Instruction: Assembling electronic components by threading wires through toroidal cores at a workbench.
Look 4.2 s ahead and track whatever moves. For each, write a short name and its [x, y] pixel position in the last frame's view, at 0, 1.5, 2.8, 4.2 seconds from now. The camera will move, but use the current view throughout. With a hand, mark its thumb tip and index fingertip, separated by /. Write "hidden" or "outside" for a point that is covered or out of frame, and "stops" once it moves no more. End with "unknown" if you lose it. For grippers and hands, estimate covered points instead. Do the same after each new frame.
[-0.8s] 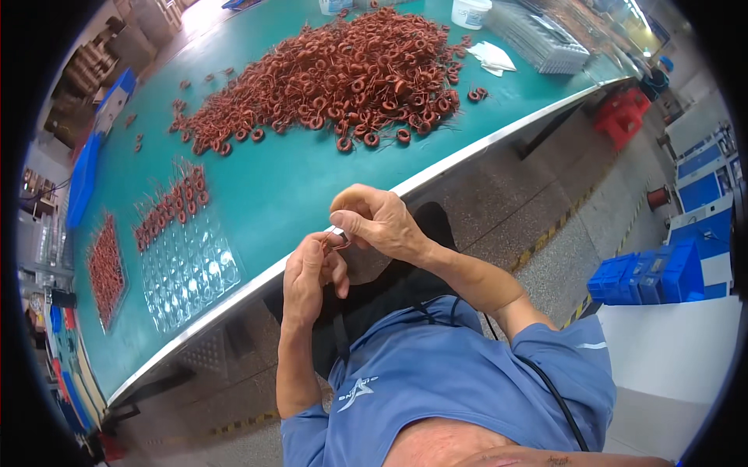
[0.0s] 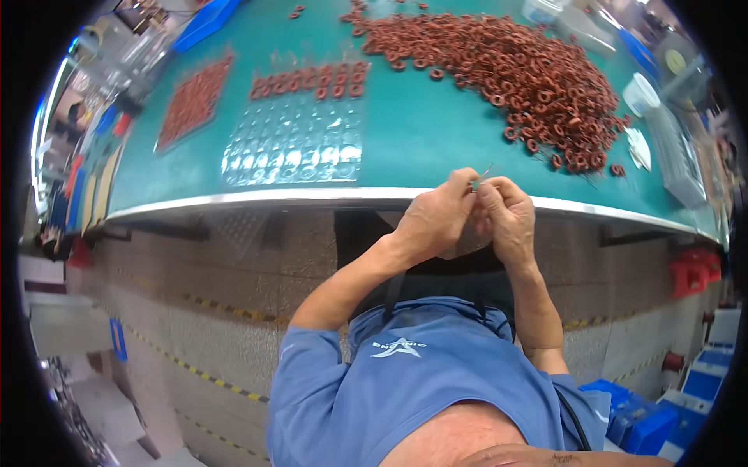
red wire-wound toroidal coil: [476, 186] [261, 98] [258, 92] [258, 92]
red wire-wound toroidal coil: hidden [567, 157] [451, 180] [455, 191]
left hand: [471, 194]/[470, 175] [265, 98]/[266, 97] [452, 183]/[459, 175] [457, 184]/[462, 194]
right hand: [489, 182]/[481, 190] [563, 163]/[569, 151] [468, 165]/[465, 166] [491, 177]/[486, 173]

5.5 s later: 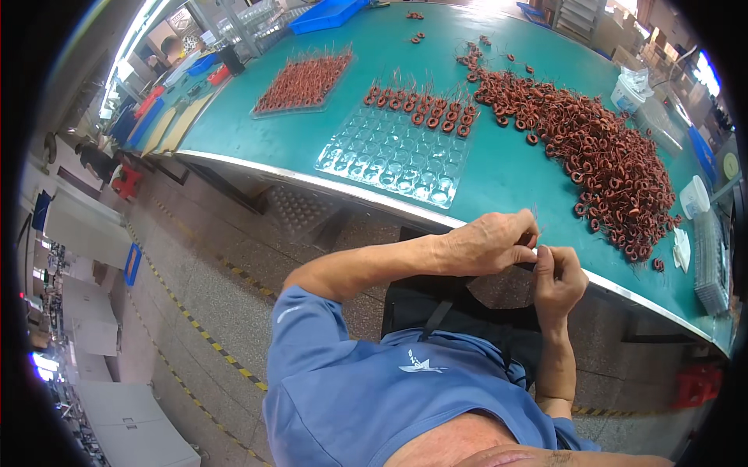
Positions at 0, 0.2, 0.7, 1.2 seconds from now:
red wire-wound toroidal coil: [532, 243] [552, 235] [498, 214] [445, 125]
left hand: [533, 256]/[532, 236] [545, 237]/[548, 232] [488, 206]/[493, 208] [448, 121]/[446, 117]
right hand: [545, 245]/[544, 256] [563, 240]/[556, 251] [545, 220]/[552, 207] [610, 234]/[623, 223]

